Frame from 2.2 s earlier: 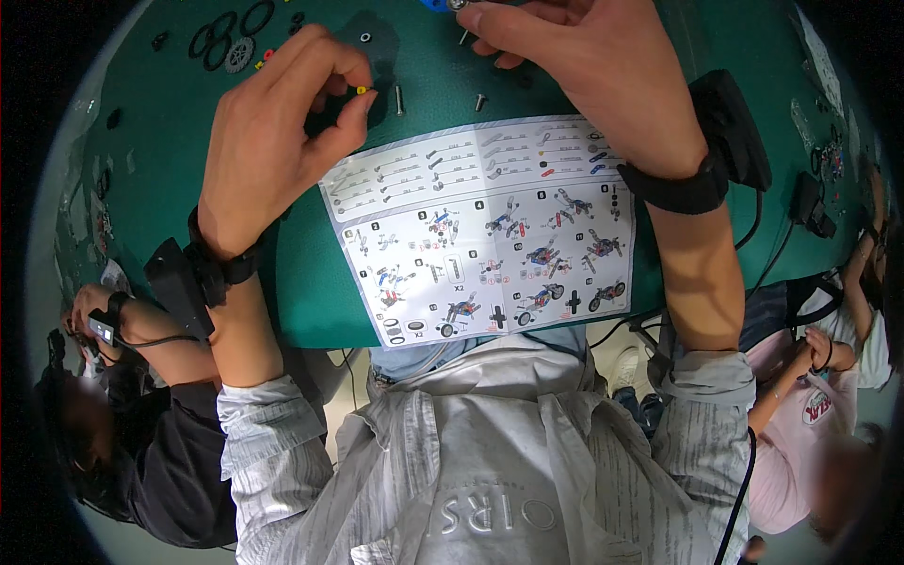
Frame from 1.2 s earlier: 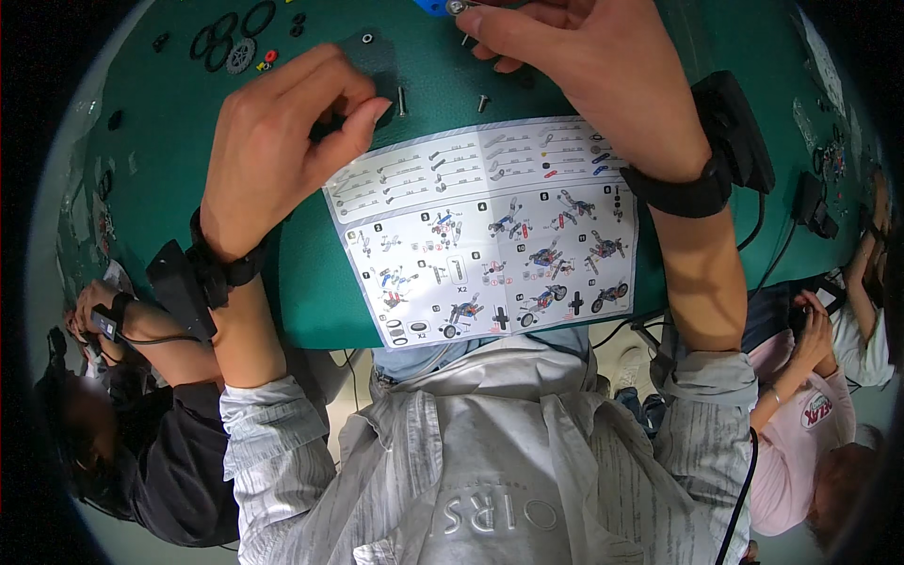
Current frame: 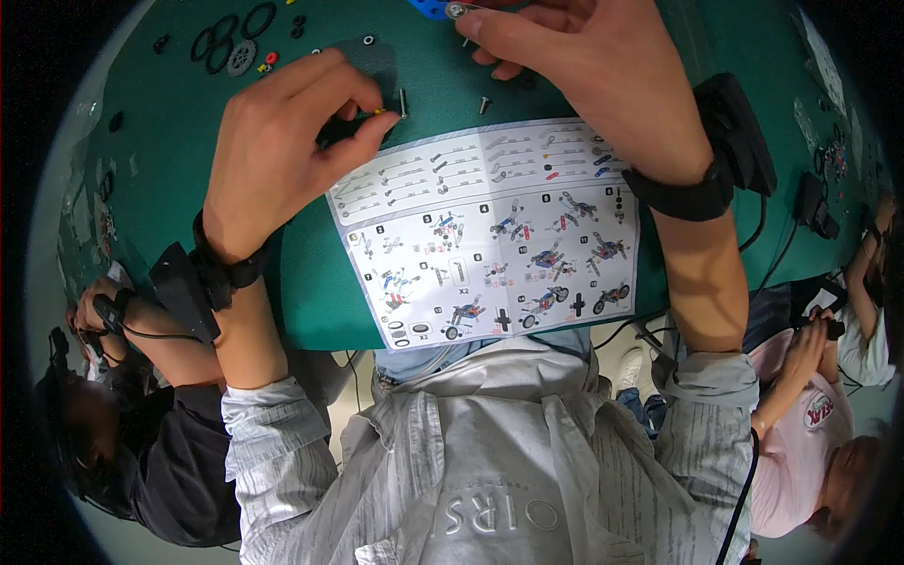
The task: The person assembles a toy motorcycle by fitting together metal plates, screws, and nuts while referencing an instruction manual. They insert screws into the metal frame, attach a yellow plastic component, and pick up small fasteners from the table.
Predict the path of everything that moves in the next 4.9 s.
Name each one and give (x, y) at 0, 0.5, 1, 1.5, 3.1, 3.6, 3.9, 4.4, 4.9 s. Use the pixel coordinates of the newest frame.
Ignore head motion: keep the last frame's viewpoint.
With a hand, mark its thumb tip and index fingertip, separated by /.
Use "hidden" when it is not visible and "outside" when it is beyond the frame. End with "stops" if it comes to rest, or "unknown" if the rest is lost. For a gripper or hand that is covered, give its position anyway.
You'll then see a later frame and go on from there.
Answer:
toy motorcycle frame of silver, blue and red plates: (449, 8) (456, 15) (452, 24) (446, 34) (418, 97) (415, 89) (404, 68) (385, 72) (388, 73)
small yellow plastic pin: (379, 110) (382, 116) (378, 134) stops
left hand: (371, 123)/(361, 104) (383, 130)/(369, 109) (381, 131)/(365, 109) (381, 129)/(363, 106) (384, 138)/(385, 59) (390, 133)/(386, 53) (377, 104)/(369, 35) (367, 105)/(364, 38) (369, 107)/(363, 38)
right hand: (467, 23)/outside (478, 66)/outside (482, 74)/outside (490, 79)/(464, 3) (485, 125)/(438, 50) (470, 75)/(445, 9) (468, 71)/(474, 78) (448, 68)/(455, 81) (450, 67)/(458, 82)

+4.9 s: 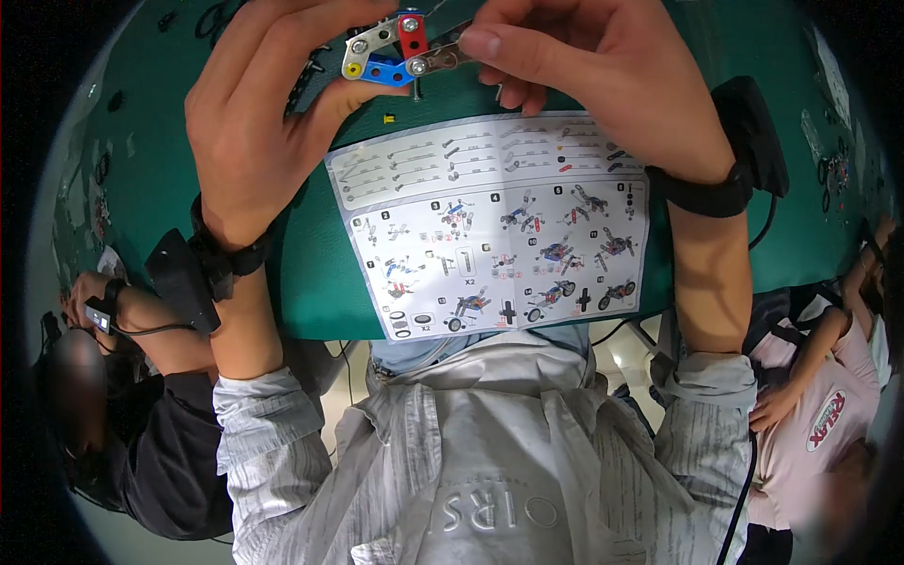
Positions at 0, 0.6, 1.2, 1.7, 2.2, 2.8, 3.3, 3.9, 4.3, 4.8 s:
toy motorcycle frame of silver, blue and red plates: (403, 45) (397, 41) (397, 45) (400, 49) (440, 85) (446, 62) (445, 66) (440, 77) (444, 79) (448, 80)
left hand: (379, 82)/(379, 9) (368, 81)/(364, 9) (371, 81)/(363, 9) (373, 89)/(369, 16) (403, 120)/(406, 35) (414, 112)/(389, 5) (421, 105)/outside (410, 129)/(373, 19) (421, 137)/(380, 24) (427, 131)/(380, 23)
right hand: (471, 41)/(476, 59) outside/(478, 30) (470, 30)/(475, 49) (470, 29)/(466, 47) (475, 59)/(464, 51) (488, 47)/(454, 36) (488, 75)/(449, 8) (495, 87)/(445, 28) (494, 88)/(449, 30) (499, 89)/(457, 25)

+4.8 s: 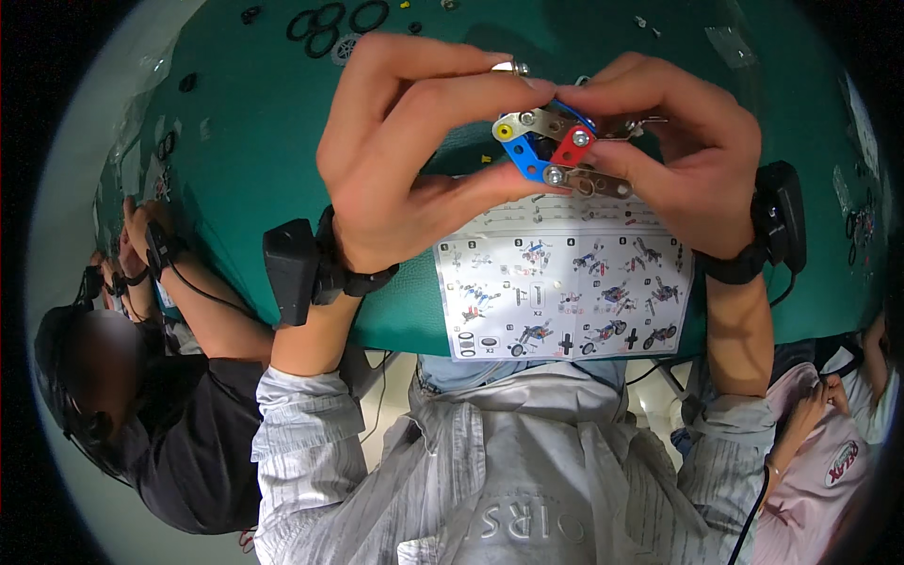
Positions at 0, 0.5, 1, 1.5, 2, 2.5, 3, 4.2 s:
toy motorcycle frame of silver, blue and red plates: (558, 143) (554, 150) (573, 126) (555, 102) (551, 96) (549, 97) (553, 100) (555, 92)
left hand: (532, 181)/(520, 86) (526, 192)/(512, 90) (514, 146)/(507, 65) (479, 132)/(466, 99) (457, 118)/(456, 75) (468, 124)/(464, 72) (475, 120)/(469, 68) (483, 125)/(483, 71)
right hand: (593, 154)/(568, 94) (591, 162)/(570, 104) (611, 136)/(587, 76) (579, 118)/(576, 64) (564, 117)/(560, 47) (561, 115)/(560, 52) (567, 114)/(564, 56) (571, 119)/(565, 56)

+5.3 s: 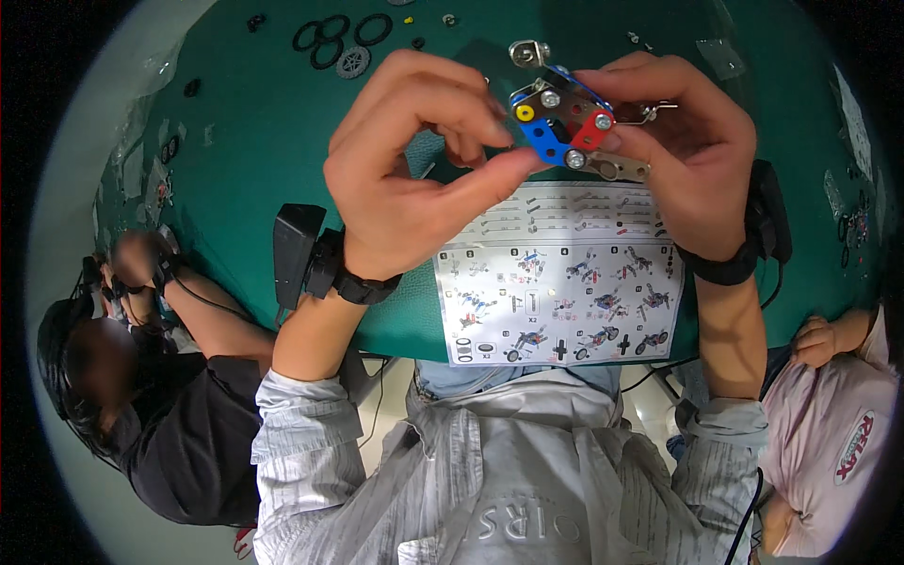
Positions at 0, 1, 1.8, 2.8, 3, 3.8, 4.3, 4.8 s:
toy motorcycle frame of silver, blue and red plates: (575, 123) (528, 113) (538, 109) (546, 115) (550, 117) (547, 108) (554, 123) (569, 154)
left hand: (499, 160)/(490, 114) (514, 154)/(485, 87) (504, 150)/(515, 115) (520, 146)/(513, 109) (517, 148)/(519, 114) (510, 141)/(490, 82) (512, 160)/(504, 88) (521, 174)/(538, 111)
right hand: (603, 142)/(589, 81) (606, 121)/(582, 74) (598, 136)/(585, 99) (601, 148)/(582, 108) (606, 165)/(591, 116) (609, 131)/(597, 105) (607, 135)/(594, 94) (611, 131)/(584, 90)

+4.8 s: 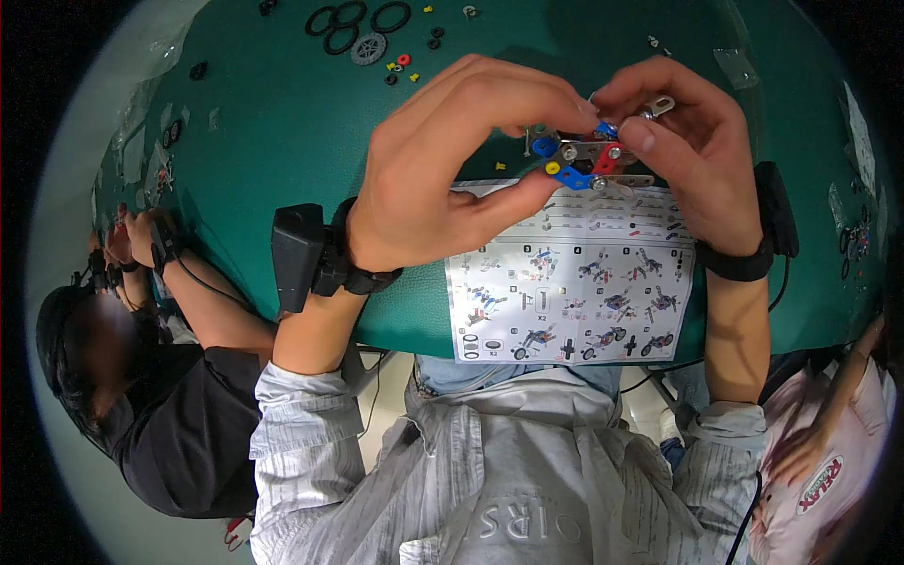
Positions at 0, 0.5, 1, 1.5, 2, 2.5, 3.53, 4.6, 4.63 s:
toy motorcycle frame of silver, blue and red plates: (590, 155) (582, 127) (568, 120) (553, 93) (565, 102) (583, 120) (588, 133) (571, 104) (570, 107)
left hand: (541, 172)/(567, 110) (529, 143)/(539, 75) (535, 134)/(544, 74) (530, 121)/(520, 60) (529, 124)/(544, 59) (530, 140)/(538, 76) (534, 149)/(557, 92) (515, 112)/(522, 53) (516, 115)/(523, 56)
right hand: (632, 135)/(606, 93) (661, 141)/(624, 94) (672, 122)/(615, 87) (671, 96)/(608, 69) (658, 94)/(616, 83) (615, 106)/(598, 89) (624, 126)/(599, 89) (628, 160)/(617, 103) (627, 162)/(619, 108)

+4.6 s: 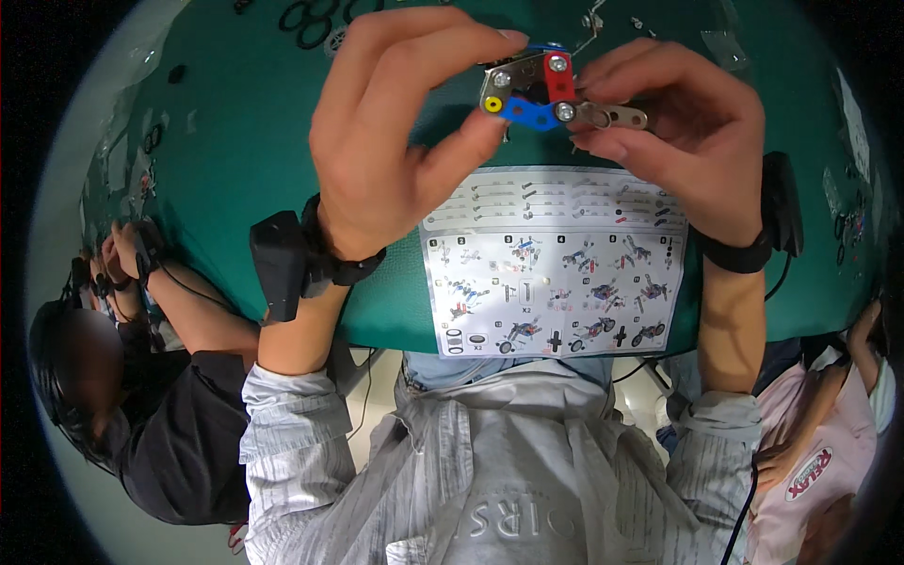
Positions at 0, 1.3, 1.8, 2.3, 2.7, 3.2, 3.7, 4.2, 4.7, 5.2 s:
toy motorcycle frame of silver, blue and red plates: (545, 88) (559, 109) (576, 113) (576, 100) (602, 56) (602, 48) (600, 53) (589, 54) (586, 63) (580, 66)
small yellow plastic pin: (476, 152) (476, 152) (476, 152) (476, 152) (476, 152) (476, 154) (481, 139) (486, 125) hidden hidden
left hand: (488, 99)/(491, 37) (495, 123)/(496, 55) (517, 137)/(523, 52) (505, 113)/(503, 43) (423, 66)/(426, 44) (458, 161)/(470, 145) (463, 147)/(470, 137) (462, 131)/(472, 114) (458, 130)/(464, 113) (455, 132)/(465, 115)
right hand: (609, 145)/(599, 87) (614, 170)/(611, 88) (609, 110)/(596, 53) (602, 112)/(585, 56) (626, 61)/(615, 32) (631, 57)/(619, 27) (629, 63)/(618, 30) (607, 55)/(611, 37) (606, 59)/(604, 43) (594, 58)/(598, 46)

